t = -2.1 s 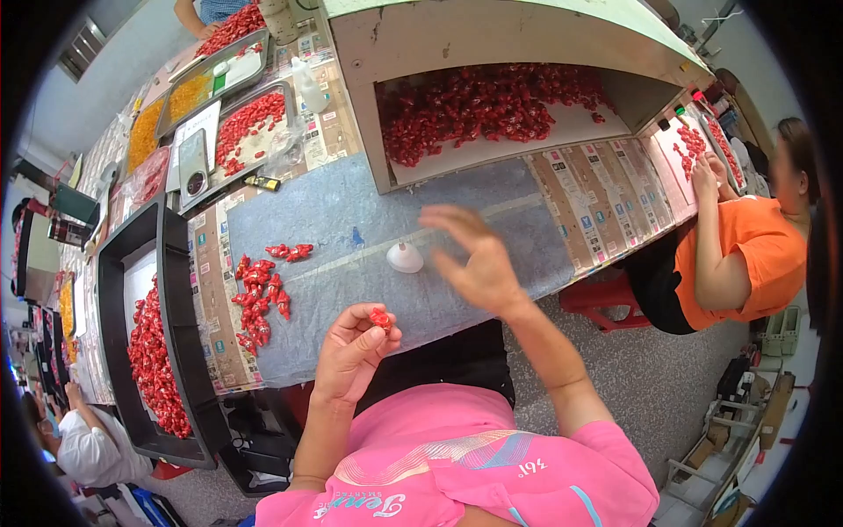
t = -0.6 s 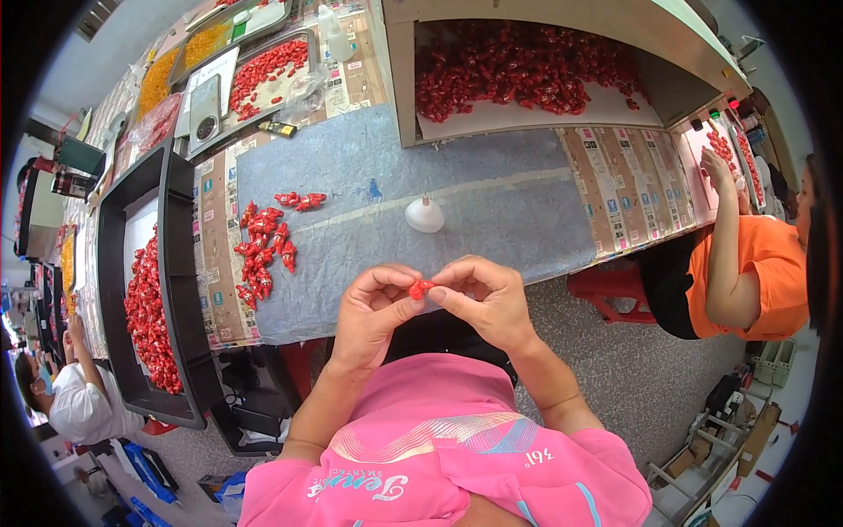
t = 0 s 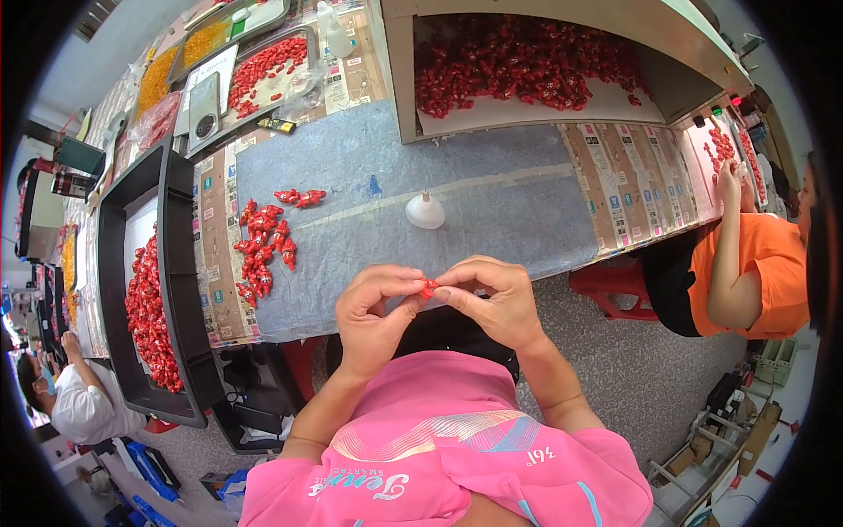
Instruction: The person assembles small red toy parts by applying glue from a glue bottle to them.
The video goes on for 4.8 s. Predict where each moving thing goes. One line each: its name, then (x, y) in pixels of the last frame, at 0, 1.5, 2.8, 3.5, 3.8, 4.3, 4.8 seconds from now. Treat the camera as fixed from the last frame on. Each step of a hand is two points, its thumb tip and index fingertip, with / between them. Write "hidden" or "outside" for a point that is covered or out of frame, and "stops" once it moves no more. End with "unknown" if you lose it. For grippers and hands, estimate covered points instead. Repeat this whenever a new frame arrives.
red toy figure body: (425, 289) (426, 291) (422, 296) (416, 294) (415, 294) (409, 290) (310, 245)
small red toy piece: (433, 285) (434, 292) (429, 297) (427, 293) (425, 293) (421, 292) (318, 242)
left hand: (423, 299)/(419, 288) (418, 305)/(416, 296) (410, 302)/(405, 290) (401, 299)/(399, 282) (404, 303)/(401, 282) (400, 300)/(394, 281) (308, 257)/(302, 246)
right hand: (443, 293)/(442, 282) (444, 300)/(448, 288) (440, 295)/(438, 291) (437, 297)/(432, 286) (438, 298)/(431, 285) (435, 294)/(430, 281) (522, 123)/(530, 91)

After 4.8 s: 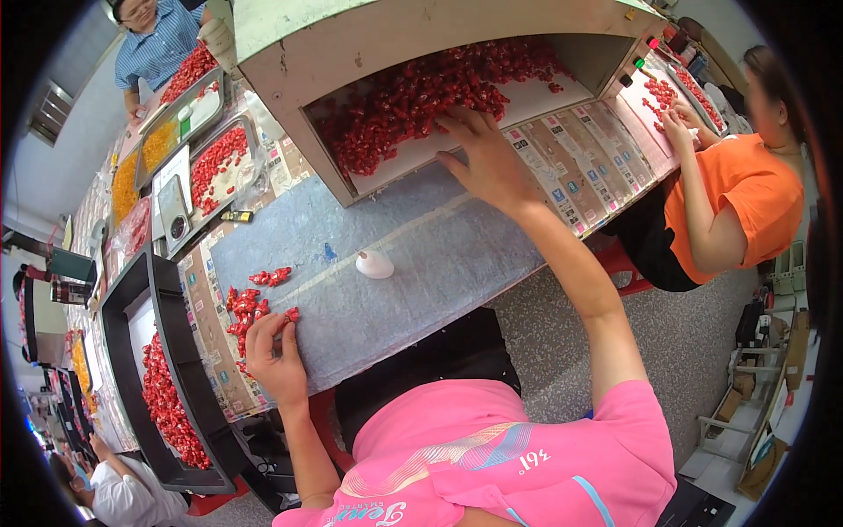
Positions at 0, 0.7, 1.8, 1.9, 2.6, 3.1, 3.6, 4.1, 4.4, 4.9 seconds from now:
white glue bottle: (374, 265) (374, 265) (374, 265) (374, 265) (374, 265) (374, 265) (376, 268) (457, 282) (458, 284) (456, 294)
handful of red toy figures: hidden hidden hidden hidden (366, 216) (381, 253) stops
left hand: (291, 327)/(283, 318) (296, 339)/(289, 327) (297, 337)/(292, 328) (297, 336)/(293, 327) (297, 333)/(293, 325) (330, 290)/(328, 277) (329, 237)/(338, 214) (354, 266)/(352, 256) (345, 270)/(338, 260) (370, 265)/(363, 261)
right hand: (445, 154)/(442, 121) (382, 138)/(380, 102) (374, 114)/(379, 102) (376, 108)/(385, 100) (357, 229)/(355, 215) (386, 208)/(375, 205) (379, 286)/(372, 250) (454, 290)/(456, 262) (454, 292)/(452, 262) (450, 300)/(446, 268)

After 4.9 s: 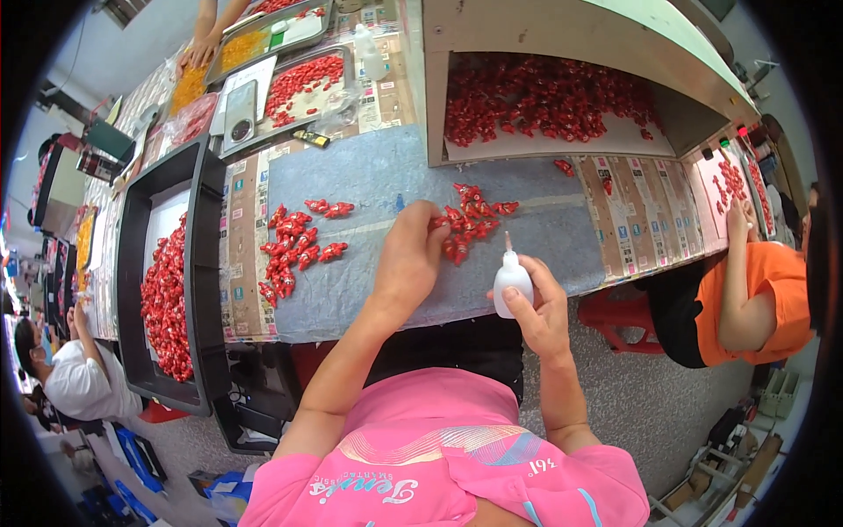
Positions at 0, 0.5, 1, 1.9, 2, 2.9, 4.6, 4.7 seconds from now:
white glue bottle: (512, 287) (515, 286) (513, 296) (511, 295) (511, 295) hidden hidden (510, 304)
red toy figure body: (437, 224) (419, 274) (428, 280) (433, 282) stops
left hand: (438, 230)/(433, 224) (415, 281)/(425, 261) (425, 288)/(430, 270) (430, 291)/(433, 273) stops
right hand: (506, 291)/(510, 259) (494, 302)/(515, 263) (489, 311)/(513, 281) stops

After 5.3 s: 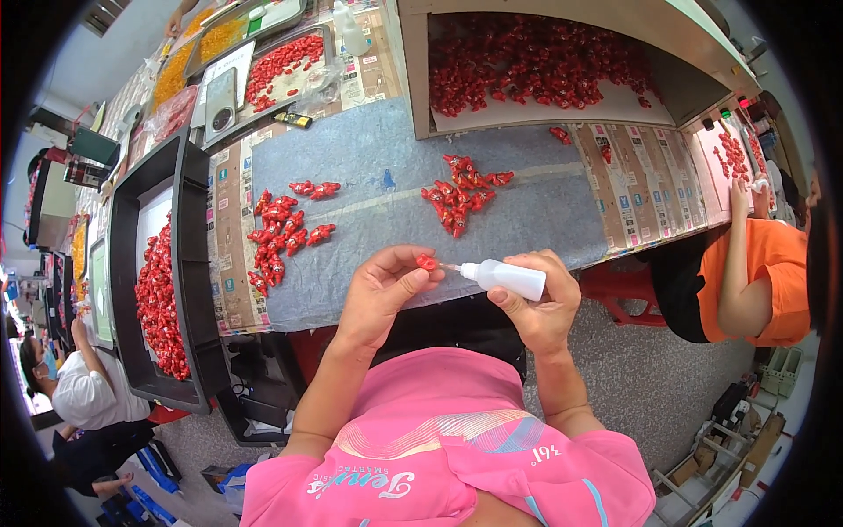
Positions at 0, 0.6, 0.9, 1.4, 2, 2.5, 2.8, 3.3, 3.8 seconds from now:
white glue bottle: (510, 279) (435, 237) (428, 222) stops
red toy figure body: (427, 263) (366, 265) (382, 272) (404, 286) (413, 279) (429, 287) (433, 290) (439, 292) (445, 294)
small red toy piece: hidden hidden hidden hidden (497, 109) (442, 287) (446, 287) (449, 289) (454, 292)
left hand: (425, 273)/(428, 253) (368, 275)/(368, 254) (379, 282)/(380, 262) (400, 296)/(402, 276) (410, 291)/(412, 271) (432, 300)/(424, 276) (437, 304)/(427, 282) (442, 302)/(433, 285) (439, 302)/(437, 291)
right hand: (487, 292)/(510, 263) (430, 254)/(439, 224) (431, 243)/(438, 205) (496, 109)/(485, 101) (499, 116)/(497, 104) (452, 296)/(451, 282) (457, 296)/(456, 282) (458, 297)/(464, 285) (461, 299)/(469, 292)

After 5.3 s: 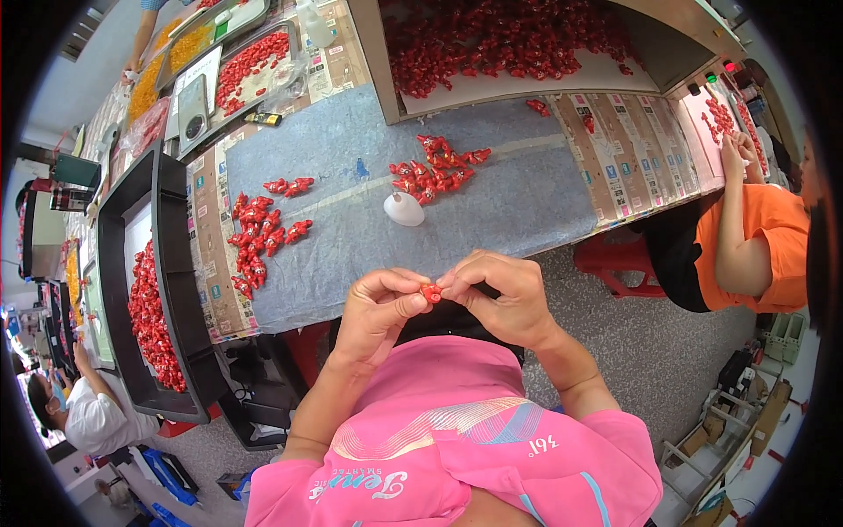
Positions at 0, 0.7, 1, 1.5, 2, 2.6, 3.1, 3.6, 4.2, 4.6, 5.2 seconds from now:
right hand: (450, 290)/(457, 290) (448, 289)/(445, 275) (447, 291)/(446, 282) (449, 292)/(450, 284) (451, 300)/(452, 290) (449, 291)/(450, 282) (446, 287)/(445, 280) (451, 289)/(449, 270) (446, 293)/(446, 279) stops

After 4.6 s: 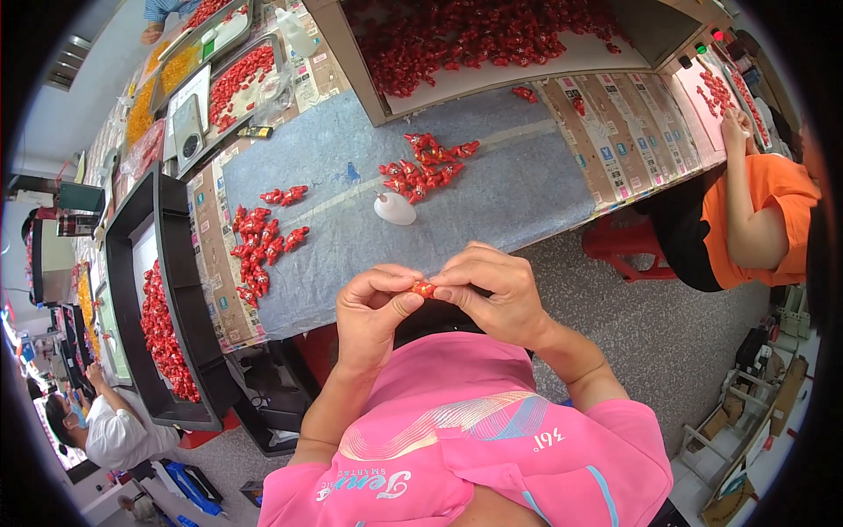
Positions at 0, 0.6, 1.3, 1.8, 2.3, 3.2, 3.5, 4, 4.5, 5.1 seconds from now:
small red toy piece: (433, 289) (432, 289) (453, 247) (470, 195) stops
small red toy piece: hidden hidden hidden hidden (440, 80) (433, 282) (433, 287) stops
left hand: (420, 302)/(407, 286) (414, 305)/(403, 292) (406, 300)/(396, 282) (396, 295)/(391, 278) unknown
right hand: (437, 296)/(440, 284) (437, 300)/(438, 280) (461, 258)/(460, 245) (472, 137)/(470, 126) (443, 87)/(442, 78) (446, 292)/(442, 278) (448, 294)/(442, 282) stops

